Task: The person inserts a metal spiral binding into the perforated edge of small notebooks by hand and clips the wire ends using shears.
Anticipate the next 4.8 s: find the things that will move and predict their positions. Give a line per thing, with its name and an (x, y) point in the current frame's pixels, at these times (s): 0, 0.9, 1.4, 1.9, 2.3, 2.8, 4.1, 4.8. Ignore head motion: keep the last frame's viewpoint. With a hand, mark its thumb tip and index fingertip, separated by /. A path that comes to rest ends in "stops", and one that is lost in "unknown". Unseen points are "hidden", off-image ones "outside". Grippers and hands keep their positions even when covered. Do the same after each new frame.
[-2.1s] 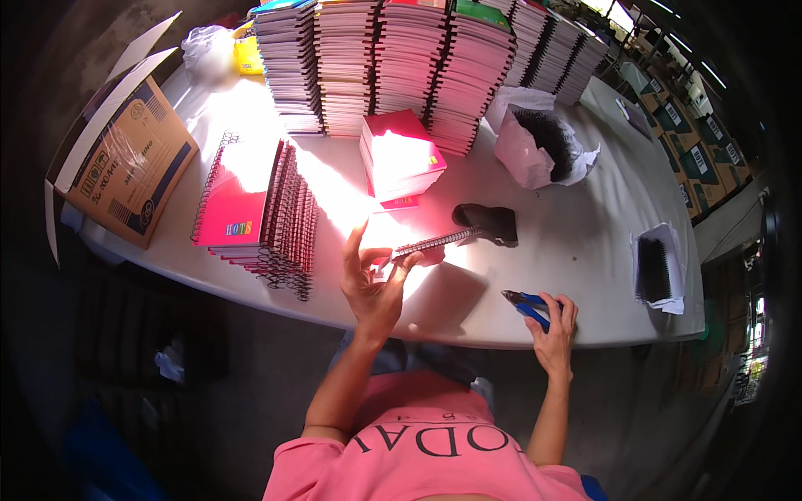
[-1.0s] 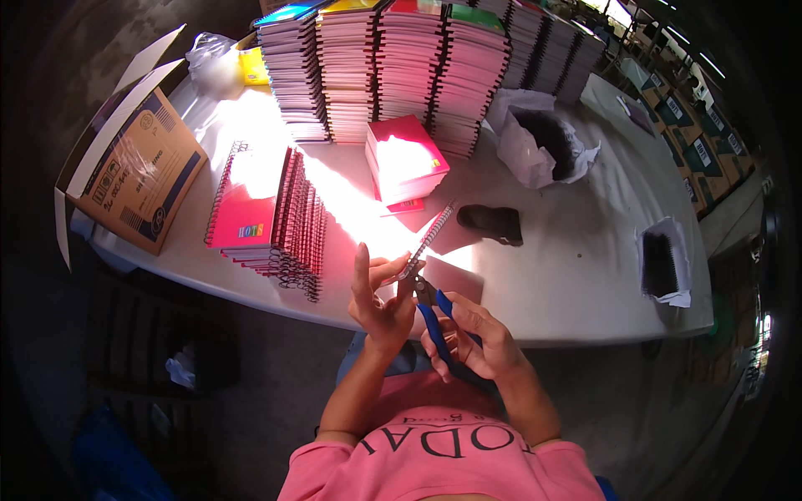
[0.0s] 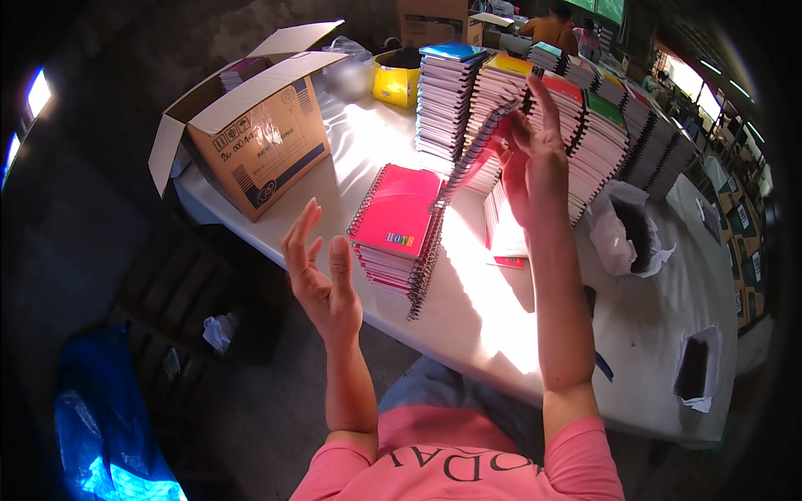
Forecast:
small red notebook: (482, 153) (403, 204) stops
small red notebook: hidden (525, 212) (533, 235) (476, 248) (493, 260) (489, 304) (493, 319) (495, 319)
metal spiral coil: hidden hidden hidden hidden hidden hidden (572, 323) (562, 338)
bunch of black spiral coils: hidden hidden hidden hidden hidden (700, 357) (670, 339) (670, 339)
left hand: (343, 237)/(315, 207) (373, 233)/(360, 213) (529, 267)/(502, 224) (509, 247)/(504, 226) (526, 266)/(528, 255) (500, 309)/(534, 298) (531, 336)/(513, 313) (534, 336)/(518, 306)
right hand: (508, 119)/(512, 82) (533, 211)/(544, 217) (560, 236)/(568, 238) (542, 204)/(556, 204) (620, 318)/(640, 291) (689, 365)/(698, 358) (575, 325)/(569, 312) (548, 339)/(549, 329)

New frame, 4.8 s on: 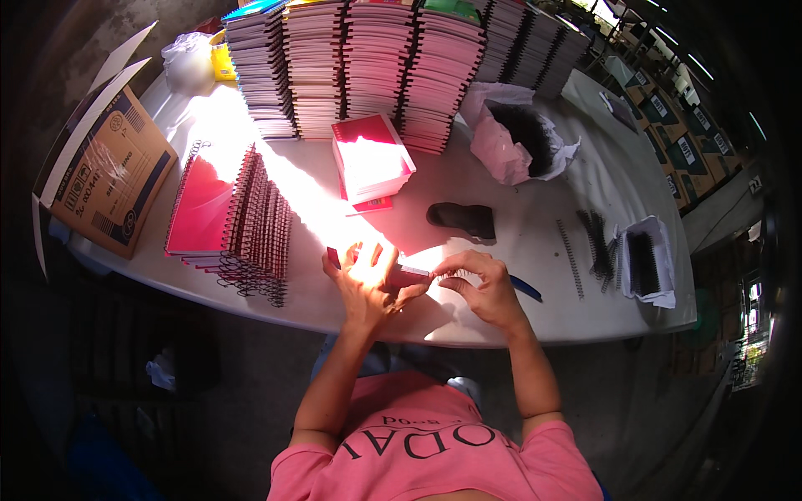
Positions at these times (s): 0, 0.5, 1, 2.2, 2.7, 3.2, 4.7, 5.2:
blue-handled wire cutters: (520, 289) (520, 289) (520, 289) (520, 289) (520, 289) (520, 289) (500, 291) (455, 306)
dark rubber pad: (462, 220) (462, 220) (455, 276) (412, 237) (420, 247) (388, 251) (471, 242) (471, 242)
small red notebook: (380, 272) (386, 272) (388, 273) (396, 268) (401, 268) (393, 271) (428, 265) (427, 251)
metal spiral coil: (459, 274) (458, 284) (469, 301) (443, 270) (439, 277) (430, 286) (435, 247) (433, 244)
left hand: (425, 280)/(395, 253) (408, 282)/(393, 257) (418, 286)/(393, 261) (403, 272)/(368, 237) (398, 268)/(370, 237) (409, 293)/(402, 269) (403, 259)/(392, 259) (411, 274)/(400, 271)
right hand: (441, 281)/(439, 269) (446, 272)/(438, 253) (450, 261)/(439, 248) (417, 251)/(404, 244) (404, 243)/(395, 237) (392, 247)/(384, 244) (495, 308)/(513, 279) (442, 322)/(448, 282)

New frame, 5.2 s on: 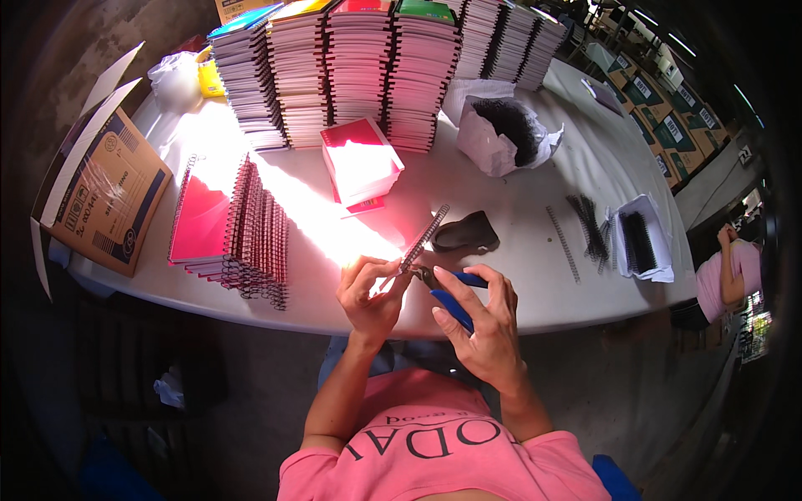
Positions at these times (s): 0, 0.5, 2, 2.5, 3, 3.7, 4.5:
blue-handled wire cutters: (449, 291) (455, 289) (513, 273) stops
small red notebook: (420, 244) (399, 241) (204, 211) stops
small red notebook: (362, 153) (362, 153) (362, 153) (367, 154) (354, 225) (373, 271) (377, 276)
metal spiral coil: (425, 237) (401, 232) (179, 216) (178, 204) stops
metal spiral coil: (563, 243) (563, 243) (563, 243) (563, 243) (563, 243) (454, 257) (452, 271)
left hand: (406, 269)/(395, 266) (389, 260)/(371, 262) (158, 252)/(176, 217) (178, 253)/(157, 235) (357, 239)/(337, 216) (423, 276)/(382, 257) (420, 278)/(391, 258)
right hand: (439, 312)/(442, 272) (453, 304)/(453, 273) (226, 151)/(229, 151) (390, 156)/(404, 140) (397, 260)/(407, 223) (466, 265)/(460, 249) (444, 275)/(433, 269)

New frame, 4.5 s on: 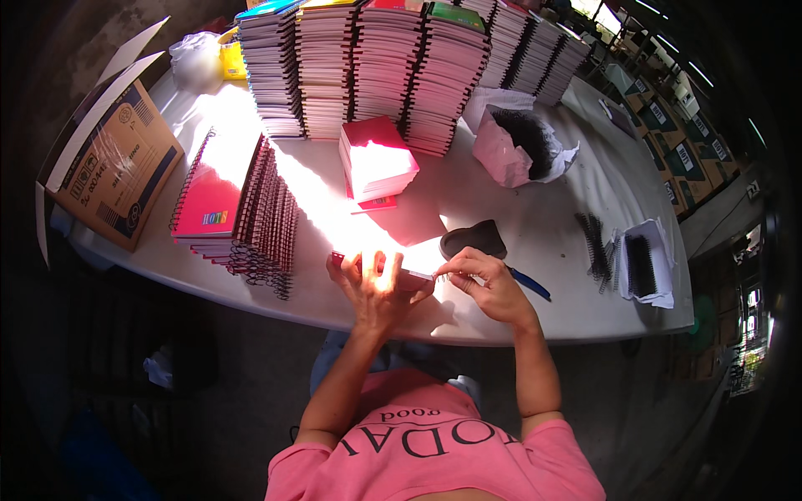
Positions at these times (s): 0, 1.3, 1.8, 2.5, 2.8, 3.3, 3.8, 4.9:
blue-handled wire cutters: (526, 283) (526, 283) (526, 283) (526, 283) (526, 283) (526, 283) (526, 283) (434, 290)
dark rubber pad: (474, 240) (470, 282) (438, 263) (425, 255) (420, 245) (435, 243) (395, 266) (434, 227)
small red notebook: (383, 274) (395, 276) (394, 274) (400, 274) (402, 273) (407, 272) (412, 278) (406, 238)
metal spiral coil: (461, 276) (478, 296) (468, 305) (456, 296) (454, 285) (455, 286) (439, 287) (412, 230)
left hand: (427, 280)/(400, 257) (419, 286)/(389, 259) (408, 285)/(391, 263) (414, 284)/(383, 253) (409, 279)/(379, 251) (409, 277)/(367, 231) (397, 276)/(381, 246) (389, 261)/(378, 263)
right hand: (452, 279)/(441, 273) (465, 270)/(456, 258) (444, 270)/(434, 260) (427, 262)/(417, 256) (427, 249)/(414, 239) (419, 244)/(410, 239) (400, 255)/(391, 244) (426, 305)/(431, 277)

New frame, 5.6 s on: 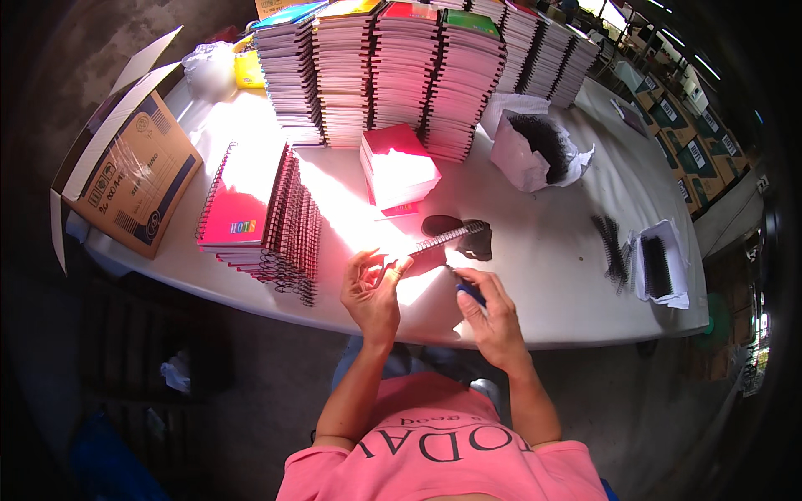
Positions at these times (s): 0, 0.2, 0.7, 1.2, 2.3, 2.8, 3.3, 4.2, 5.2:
blue-handled wire cutters: (469, 288) (529, 287) (551, 294) stops
small red notebook: (426, 252) (440, 269) (423, 247) (286, 143) (241, 190) stops
small red notebook: (401, 158) (401, 158) (401, 158) hidden (422, 140) (402, 270) (405, 279) (406, 282) (414, 287)
metal spiral coil: (441, 238) (450, 247) (407, 208) (285, 183) (274, 192) hidden hidden hidden hidden
metal spiral coil: hidden hidden hidden hidden hidden hidden (637, 214) (480, 273) (487, 291)
left hand: (397, 262)/(381, 250) (383, 258)/(382, 251) (273, 347)/(259, 321) (211, 247)/(193, 220) (378, 279)/(311, 233) (406, 271)/(408, 267) (443, 289)/(412, 270) (448, 290)/(426, 270) (441, 298)/(419, 269)
right hand: (470, 294)/(468, 273) (516, 291)/(528, 271) (472, 214)/(467, 176) (222, 126)/(182, 116) (431, 161)/(447, 147) (602, 246)/(620, 232) (636, 228)/(640, 206) (463, 286)/(460, 268) (476, 242)/(465, 219)

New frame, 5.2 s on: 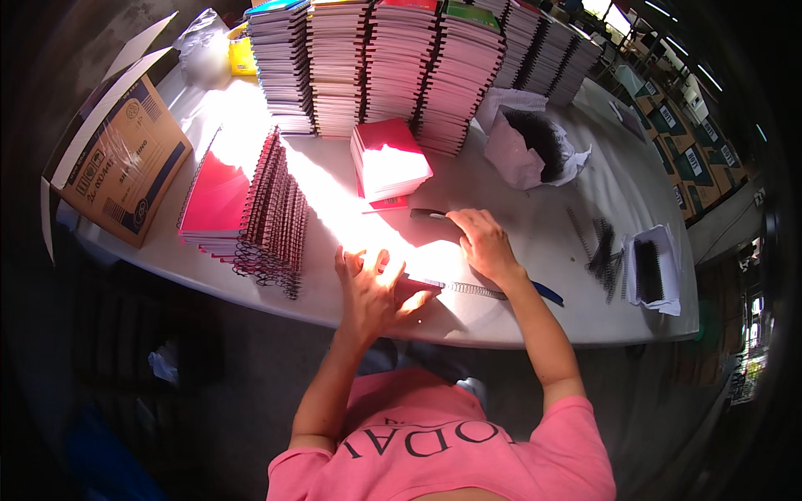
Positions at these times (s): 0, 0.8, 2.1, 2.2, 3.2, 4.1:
blue-handled wire cutters: (544, 293) (544, 293) (544, 293) (544, 293) (422, 316) (517, 321)
dark rubber pad: (439, 218) (441, 258) (430, 247) stops
small red notebook: (399, 283) (399, 286) (406, 269) (401, 267) (416, 244) (222, 175)
metal spiral coil: (474, 289) (479, 308) (424, 262) (415, 253) (421, 238) (185, 177)
left hand: (426, 295)/(404, 265) (416, 298)/(389, 269) (381, 265)/(357, 250) (377, 262)/(354, 242) (400, 265)/(332, 236) (193, 213)/(179, 207)
right hand: (464, 238)/(453, 215) (444, 265)/(435, 255) (475, 246)/(481, 210) (506, 282)/(523, 249) (441, 316)/(421, 294) (255, 134)/(267, 110)

